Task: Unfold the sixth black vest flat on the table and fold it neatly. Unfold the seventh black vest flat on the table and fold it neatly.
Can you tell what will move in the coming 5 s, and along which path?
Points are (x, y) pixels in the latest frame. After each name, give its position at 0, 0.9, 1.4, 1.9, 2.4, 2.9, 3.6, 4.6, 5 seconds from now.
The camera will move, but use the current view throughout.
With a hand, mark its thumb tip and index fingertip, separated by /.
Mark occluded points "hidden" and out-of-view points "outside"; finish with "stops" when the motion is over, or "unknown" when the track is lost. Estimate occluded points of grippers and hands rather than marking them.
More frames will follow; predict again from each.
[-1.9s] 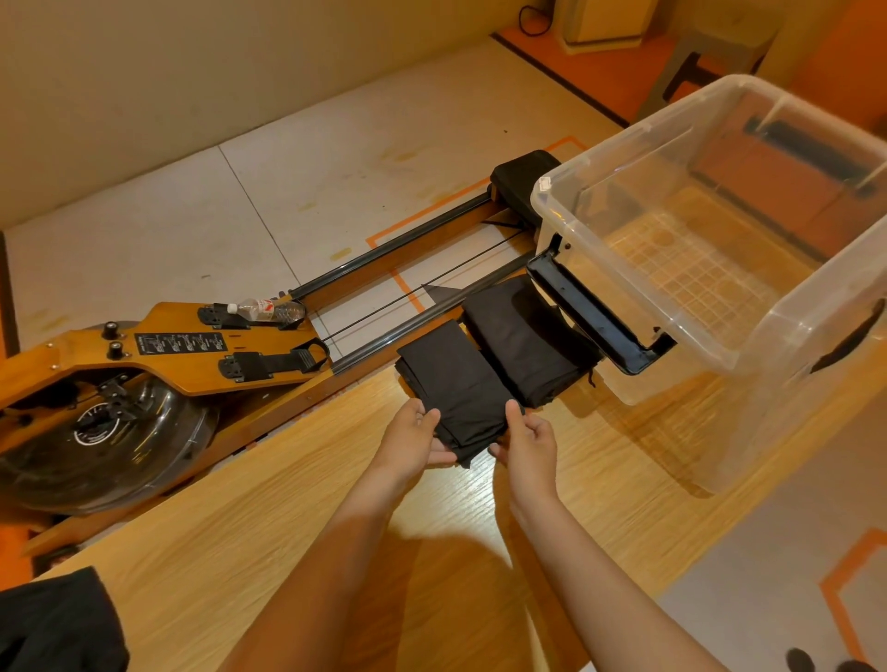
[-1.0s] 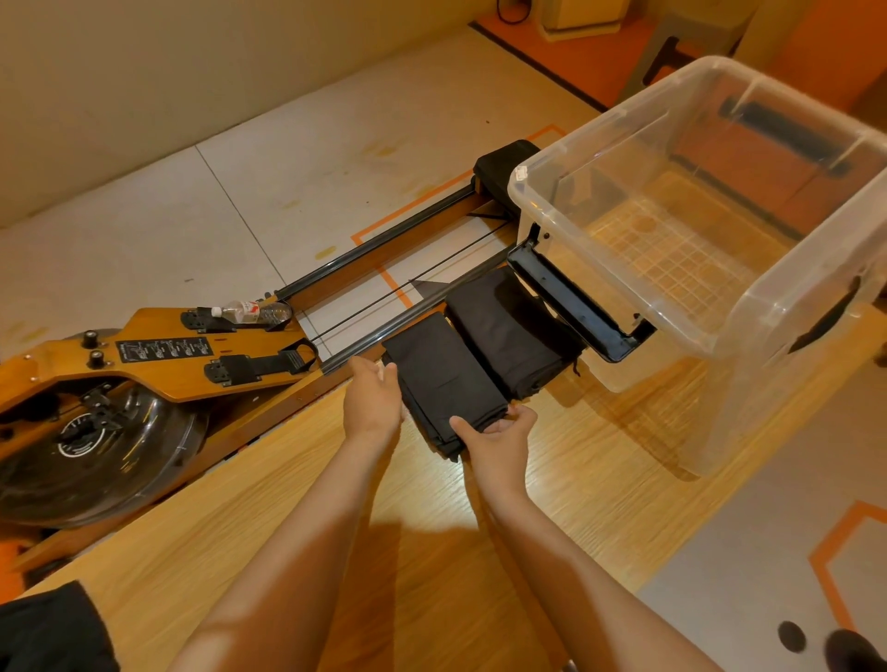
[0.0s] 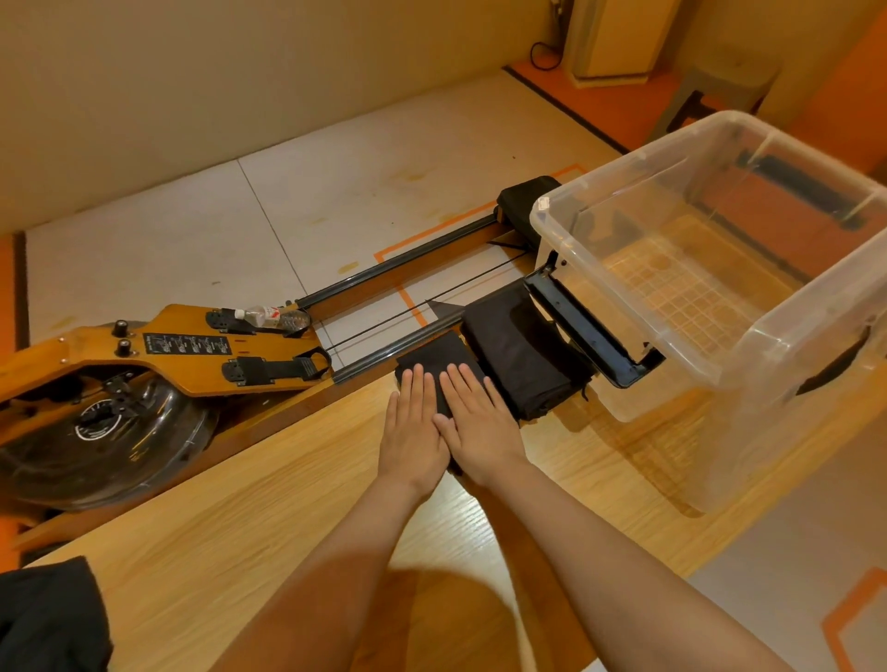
black V-neck vest: (49, 621) (49, 621) (49, 621) outside (219, 623) (249, 596) (282, 615) (226, 608) (186, 598)
left hand: (439, 411)/(422, 368) (426, 399)/(399, 357) (141, 614)/(86, 599) outside outside/(204, 670) outside/(206, 660) (253, 552)/(237, 509) outside outside
right hand: (436, 407)/(444, 369) (431, 381)/(433, 341) (174, 554)/(169, 491) outside (339, 657)/(349, 601) (307, 649)/(313, 577) (408, 610)/(409, 599) (422, 483)/(432, 491) (262, 419)/(257, 430)

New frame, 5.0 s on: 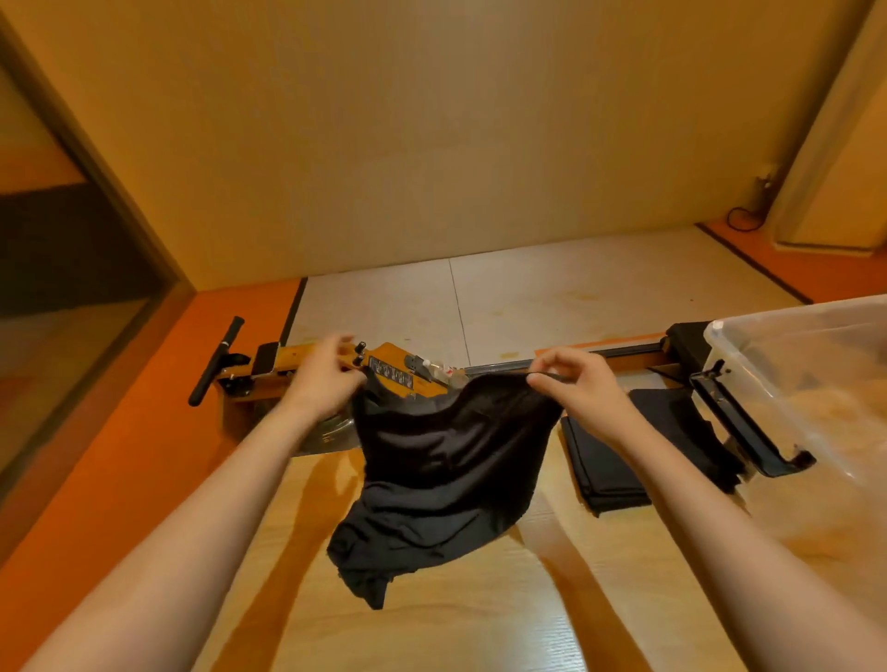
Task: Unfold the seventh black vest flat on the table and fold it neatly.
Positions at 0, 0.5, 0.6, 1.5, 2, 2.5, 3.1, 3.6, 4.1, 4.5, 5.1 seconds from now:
black V-neck vest: (441, 471) (433, 484) (420, 479) (388, 442) (388, 370) (403, 305) (401, 266) (401, 293) (403, 279) (404, 245) (412, 240)
left hand: (364, 373)/(356, 334) (447, 388)/(453, 392) (419, 366)/(418, 372) (251, 337)/(214, 356) (216, 224)/(197, 238) (175, 133)/(189, 124) (151, 83)/(156, 82) (158, 131)/(160, 129) (163, 136)/(176, 127) (179, 101)/(181, 87) (165, 119)/(168, 109)
right hand: (529, 377)/(529, 380) (502, 437)/(499, 430) (500, 466)/(497, 466) (533, 344)/(558, 349) (542, 198)/(553, 220) (593, 123)/(601, 118) (596, 96)/(629, 102) (603, 92)/(616, 95) (596, 84)/(591, 87) (584, 37)/(577, 45) (590, 58)/(582, 62)

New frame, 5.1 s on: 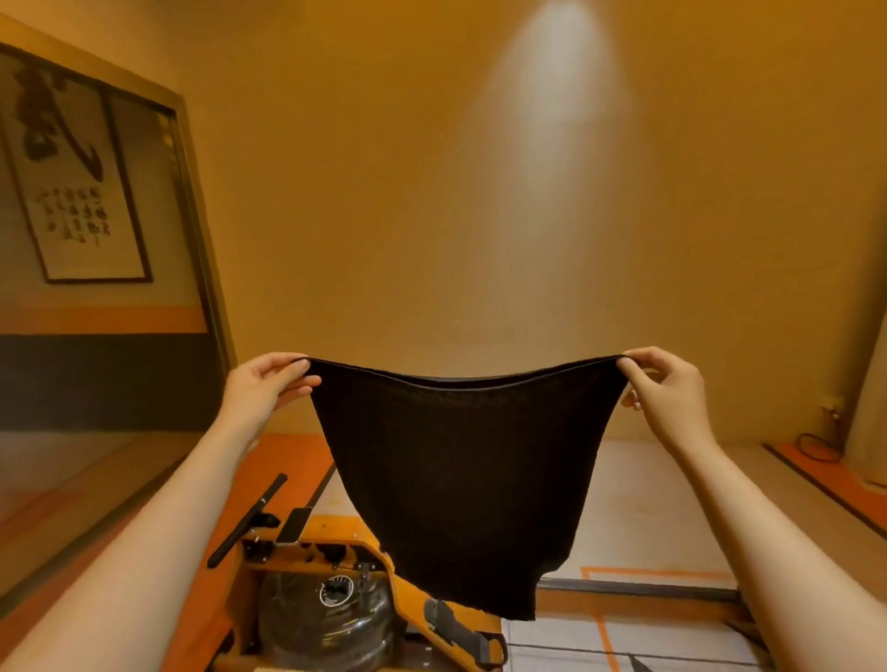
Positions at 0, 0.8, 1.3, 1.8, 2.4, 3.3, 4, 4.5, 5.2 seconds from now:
black V-neck vest: (464, 485) outside outside outside outside outside outside outside outside
left hand: (303, 365)/(307, 358) outside outside outside outside outside outside outside outside
right hand: (622, 361)/(615, 364) outside outside outside unknown

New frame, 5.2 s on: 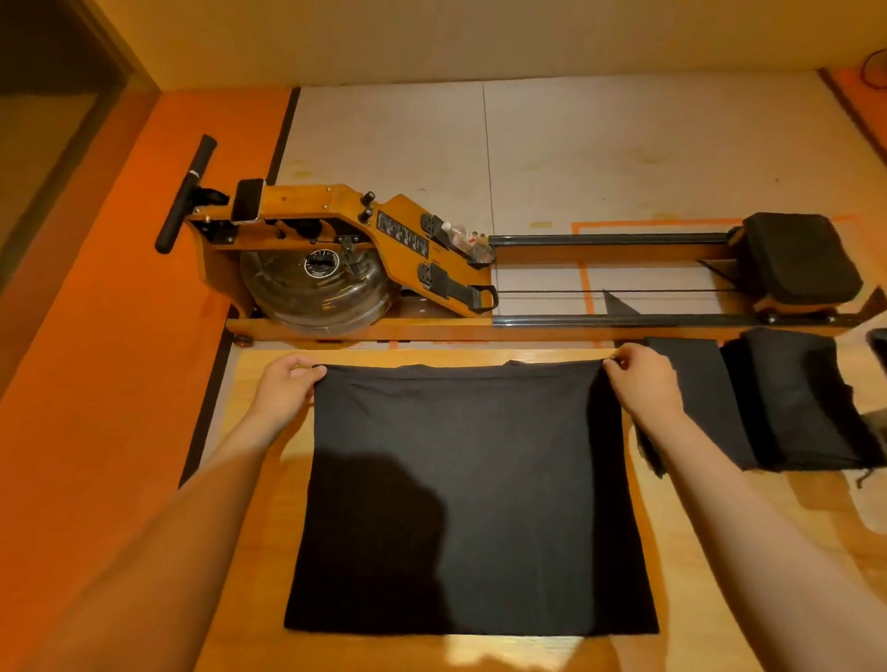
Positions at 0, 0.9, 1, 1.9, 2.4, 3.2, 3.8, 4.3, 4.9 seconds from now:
black V-neck vest: (471, 496) (470, 485) (469, 486) (460, 264) (469, 501) (464, 576) (462, 568) (474, 546) (470, 529)
left hand: (322, 366)/(325, 369) (406, 374)/(400, 366) (403, 378)/(396, 373) (341, 266)/(347, 242) (353, 616)/(372, 595) outside/(305, 660) (338, 623)/(317, 558) (363, 480)/(357, 461) (343, 370)/(341, 357)
right hand: (608, 357)/(609, 360) (522, 366)/(521, 357) (521, 366)/(521, 355) (591, 268)/(580, 245) (565, 629)/(551, 614) (625, 671)/(632, 650) (584, 594)/(606, 547) (613, 464)/(602, 436) (606, 376)/(611, 355)

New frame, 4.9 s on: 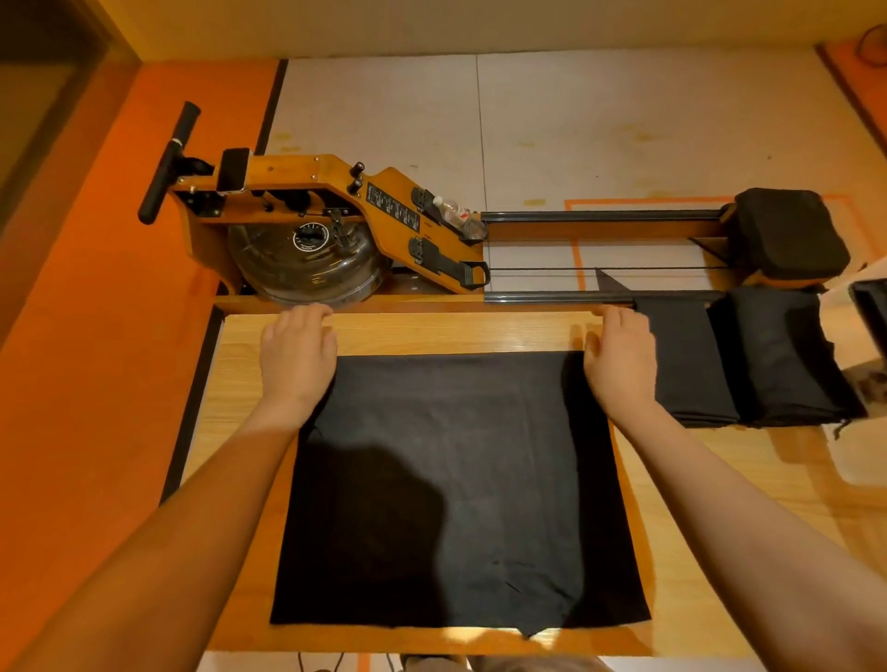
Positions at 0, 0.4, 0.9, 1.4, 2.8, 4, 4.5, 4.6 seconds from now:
black V-neck vest: (457, 485) (456, 486) (467, 477) (438, 472) (438, 482) (437, 478) (435, 511) (434, 511)
left hand: (329, 330)/(327, 317) (428, 423)/(419, 378) (421, 428)/(379, 396) (388, 422)/(371, 374) (399, 529)/(391, 474) (338, 649)/(360, 567) outside/(336, 589) outside/(329, 581)
right hand: (593, 336)/(599, 316) (480, 408)/(476, 377) (535, 383)/(543, 348) (518, 440)/(555, 404) (490, 506)/(510, 468) (493, 649)/(496, 575) outside/(504, 611) outside/(503, 614)

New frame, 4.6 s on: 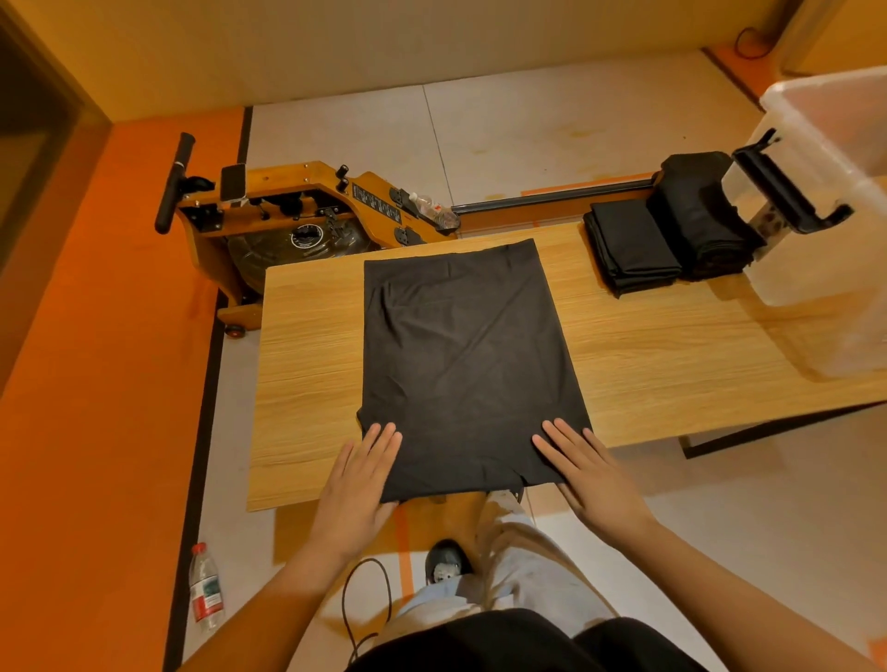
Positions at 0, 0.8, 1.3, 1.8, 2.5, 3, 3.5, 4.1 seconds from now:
black V-neck vest: (468, 370) (467, 369) (462, 355) (456, 308) (456, 305) (467, 316) (449, 348) (473, 363)
left hand: (392, 519)/(394, 439) (374, 502)/(403, 457) (368, 406)/(381, 413) (362, 267)/(373, 274) (361, 261)/(348, 260) (433, 350)/(426, 316) (455, 397)/(436, 364) (437, 501)/(448, 429)
right hand: (560, 481)/(537, 433) (570, 468)/(546, 439) (570, 391)/(558, 393) (527, 250)/(516, 250) (519, 244)/(519, 229) (487, 326)/(498, 303) (489, 363)/(486, 340) (543, 466)/(506, 415)

